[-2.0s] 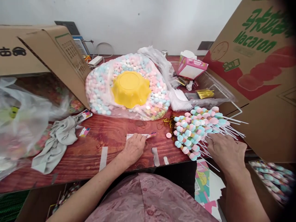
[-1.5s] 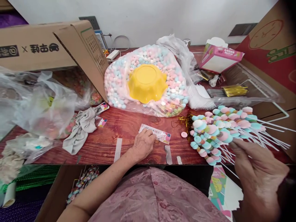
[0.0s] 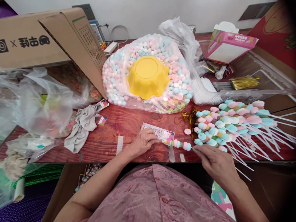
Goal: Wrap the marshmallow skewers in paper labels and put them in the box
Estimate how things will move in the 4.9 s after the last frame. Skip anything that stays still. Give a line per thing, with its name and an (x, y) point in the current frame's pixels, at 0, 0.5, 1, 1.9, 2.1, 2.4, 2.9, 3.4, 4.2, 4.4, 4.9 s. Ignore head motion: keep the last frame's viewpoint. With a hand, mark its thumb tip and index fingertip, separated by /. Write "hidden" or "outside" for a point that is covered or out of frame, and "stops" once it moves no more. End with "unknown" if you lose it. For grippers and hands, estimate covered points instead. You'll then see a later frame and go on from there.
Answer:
pastel marshmallow skewer: (178, 144) (172, 144) (166, 143) (158, 143) (157, 144) (157, 140) (158, 142) (157, 141) (157, 143) (158, 145) (154, 146)
clear printed wrapper sleeve: (160, 139) (158, 141) (154, 139) (151, 143) (152, 144) (152, 140) (155, 142) (155, 141) (154, 144) stops
left hand: (159, 141)/(159, 143) (159, 142)/(159, 143) (155, 139)/(156, 137) (159, 148)/(154, 142) (158, 145)/(156, 141) (155, 145)/(152, 138) (155, 143)/(152, 140) (157, 146)/(152, 140) (159, 152)/(154, 145) (157, 155)/(154, 146) (162, 152)/(157, 147)
right hand: (196, 151)/(193, 150) (196, 152)/(187, 150) (189, 152)/(180, 148) (172, 146)/(166, 147) (167, 147)/(162, 148) (173, 143)/(168, 145) (175, 144)/(171, 148) (171, 141)/(168, 142) (167, 142)/(167, 144) (170, 139)/(170, 143) (162, 144)/(161, 145)

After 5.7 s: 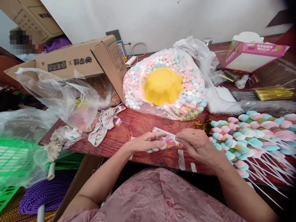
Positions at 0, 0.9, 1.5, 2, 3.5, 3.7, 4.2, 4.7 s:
pastel marshmallow skewer: (160, 147) (164, 154) (147, 160) (162, 152) (149, 149) (151, 151) (150, 154) (153, 163)
clear printed wrapper sleeve: (166, 145) (164, 154) (147, 160) (162, 152) (149, 149) (151, 151) (150, 154) (153, 163)
gold twist tie: hidden hidden hidden hidden (164, 134) (161, 137) (154, 143) (161, 149)
left hand: (168, 151)/(172, 141) (163, 138)/(165, 146) (160, 151)/(158, 157) (159, 155)/(160, 158) (154, 136)/(155, 140) (156, 140)/(156, 145) (156, 142)/(157, 146) (166, 153)/(164, 158)
right hand: (179, 139)/(175, 142) (166, 138)/(161, 137) (166, 148)/(156, 145) (165, 151)/(169, 158) (164, 132)/(162, 134) (157, 140)/(150, 140) (159, 145)/(156, 135) (165, 156)/(167, 160)

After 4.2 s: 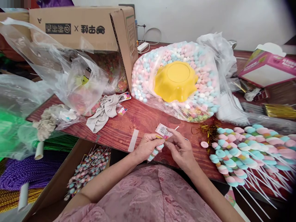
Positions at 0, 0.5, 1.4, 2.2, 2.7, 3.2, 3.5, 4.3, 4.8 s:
pastel marshmallow skewer: (156, 150) (160, 160) (157, 169) (173, 153) (165, 142) (93, 171) hidden hidden hidden
clear printed wrapper sleeve: (156, 150) (160, 160) (157, 169) (172, 155) (165, 142) (93, 171) hidden hidden hidden
gold twist tie: (162, 140) (170, 147) (168, 177) (179, 136) (170, 140) hidden hidden hidden hidden
clear printed wrapper sleeve: (163, 131) (163, 131) (163, 131) (163, 131) (163, 131) (163, 131) (185, 135) (178, 134) (174, 135)
left hand: (166, 140)/(164, 143) (177, 153)/(171, 157) (164, 177)/(164, 176) (176, 131)/(175, 115) (163, 144)/(169, 142) (91, 168)/(99, 163) (169, 144)/(174, 142) (172, 138)/(172, 140) (168, 137)/(169, 136)
right hand: (167, 143)/(166, 132) (173, 155)/(173, 159) (173, 177)/(170, 180) (181, 141)/(182, 147) (172, 141)/(173, 143) (155, 157)/(154, 161) (193, 151)/(187, 150) (279, 159)/(270, 159) (231, 160)/(228, 153)

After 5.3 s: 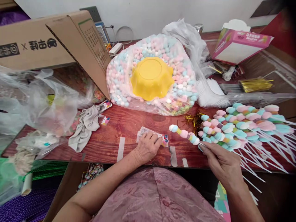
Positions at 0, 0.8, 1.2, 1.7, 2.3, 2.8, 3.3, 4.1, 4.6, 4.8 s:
pastel marshmallow skewer: (184, 134) (179, 134) (185, 137) (183, 142) (182, 146) (183, 149) (181, 149) (176, 149) (169, 144) (166, 146)
clear printed wrapper sleeve: (153, 137) (154, 141) (154, 141) (154, 142) (154, 141) (156, 141) (157, 141) (159, 143) (154, 143) (154, 147)
left hand: (159, 141)/(161, 140) (153, 140)/(155, 141) (155, 142)/(153, 142) (156, 143)/(154, 143) (155, 143)/(153, 142) (157, 143)/(155, 140) (157, 143)/(154, 145) (157, 144)/(153, 147) (158, 146)/(157, 133) (156, 146)/(158, 142)
right hand: (202, 149)/(199, 145) (192, 149)/(189, 147) (201, 153)/(199, 148) (204, 156)/(199, 150) (201, 161)/(198, 156) (201, 166)/(199, 162) (199, 166)/(197, 162) (200, 159)/(195, 156) (193, 147)/(185, 147) (191, 150)/(183, 148)

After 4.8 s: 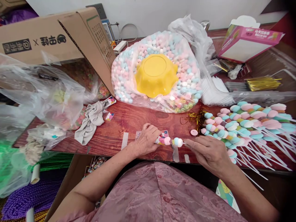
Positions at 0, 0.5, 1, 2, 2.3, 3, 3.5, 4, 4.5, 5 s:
pastel marshmallow skewer: (168, 141) (162, 143) (159, 143) (156, 144) (158, 144) (156, 145) (156, 146) (158, 145) (149, 153) (152, 147)
clear printed wrapper sleeve: (157, 139) (155, 140) (156, 142) (154, 143) (156, 144) (156, 145) (156, 146) (158, 145) (153, 151) (154, 145)
left hand: (159, 141)/(160, 138) (158, 137)/(154, 136) (160, 141)/(158, 140) (153, 143)/(149, 144) (158, 149)/(154, 145) (165, 163)/(158, 152) (162, 153)/(159, 152) (167, 149)/(160, 151) (160, 147)/(157, 152) (158, 133)/(158, 140)
right hand: (193, 145)/(185, 143) (181, 148)/(180, 157) (169, 143)/(165, 147) (175, 145)/(173, 149) (173, 143)/(169, 146) (168, 143)/(166, 143) (161, 148)/(160, 149) (171, 141)/(168, 145) (170, 137)/(168, 140) (160, 136)/(159, 139)

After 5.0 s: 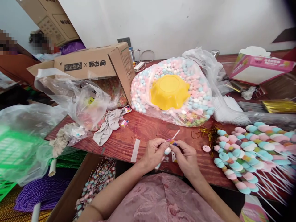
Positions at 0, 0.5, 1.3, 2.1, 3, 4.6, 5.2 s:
pastel marshmallow skewer: (164, 155) (165, 161) (164, 159) (167, 157) (164, 158) (156, 176) (174, 137)
clear printed wrapper sleeve: (166, 153) (165, 159) (164, 159) (170, 156) (164, 158) (157, 177) (174, 138)
gold twist tie: hidden hidden hidden hidden (170, 147) (173, 183) (177, 150)
left hand: (171, 142)/(169, 149) (167, 144)/(168, 151) (164, 162)/(166, 163) (171, 154)/(166, 161) (170, 149)/(170, 156) (174, 189)/(172, 186) unknown
right hand: (173, 145)/(171, 148) (168, 141)/(165, 142) (169, 160)/(170, 168) (197, 137)/(198, 140) (173, 149)/(168, 147) (177, 179)/(171, 181) (179, 147)/(183, 155)

